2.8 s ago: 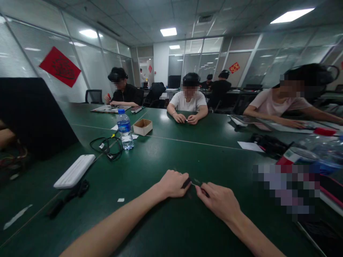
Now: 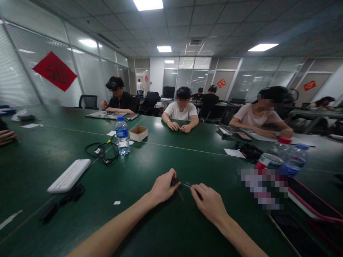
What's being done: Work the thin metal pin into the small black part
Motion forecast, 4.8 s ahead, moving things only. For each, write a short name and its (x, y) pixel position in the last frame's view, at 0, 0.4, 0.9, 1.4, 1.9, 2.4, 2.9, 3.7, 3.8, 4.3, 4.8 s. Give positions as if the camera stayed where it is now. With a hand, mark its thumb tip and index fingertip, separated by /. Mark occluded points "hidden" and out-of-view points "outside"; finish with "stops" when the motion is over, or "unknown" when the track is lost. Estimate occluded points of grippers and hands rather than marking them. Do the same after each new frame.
small black part: (175, 181) (176, 185) (176, 185) (176, 186) (177, 188) stops
left hand: (178, 183)/(175, 179) (179, 187)/(178, 181) (180, 186)/(178, 184) (182, 187)/(181, 186) (182, 189)/(182, 187) (184, 191)/(181, 185) (184, 191)/(181, 186) (183, 188)/(179, 187) (183, 189)/(178, 188) (183, 189)/(176, 187) (183, 191)/(176, 190)

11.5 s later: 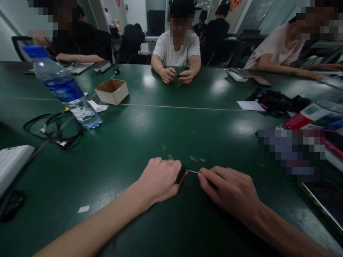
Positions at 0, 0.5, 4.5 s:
thin metal pin with dark handle: (204, 177) (204, 180) (210, 173)
left hand: (185, 173)/(175, 172) (187, 174)/(175, 173) (189, 175)/(182, 167)
right hand: (202, 176)/(201, 174) (206, 179)/(204, 176) (211, 174)/(204, 169)

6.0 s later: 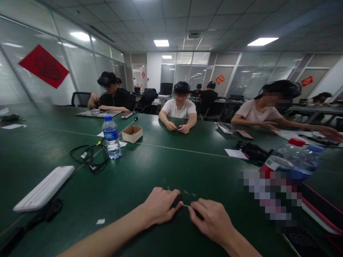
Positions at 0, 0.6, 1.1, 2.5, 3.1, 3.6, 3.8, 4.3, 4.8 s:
thin metal pin with dark handle: (193, 210) (193, 205) stops
right hand: (192, 207)/(193, 211) (193, 203)/(193, 206) (193, 203)/(191, 205) stops

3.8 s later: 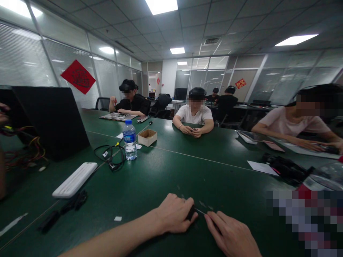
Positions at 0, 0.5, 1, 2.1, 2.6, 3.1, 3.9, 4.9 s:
thin metal pin with dark handle: (210, 218) (209, 219) (209, 219) (208, 223) (196, 249) (209, 220) outside (208, 222)
right hand: (209, 218)/(206, 216) (209, 218)/(206, 215) (208, 218)/(206, 217) (209, 221)/(206, 219) (199, 245)/(198, 244) (209, 220)/(206, 215) outside/(198, 256) (209, 220)/(205, 219)

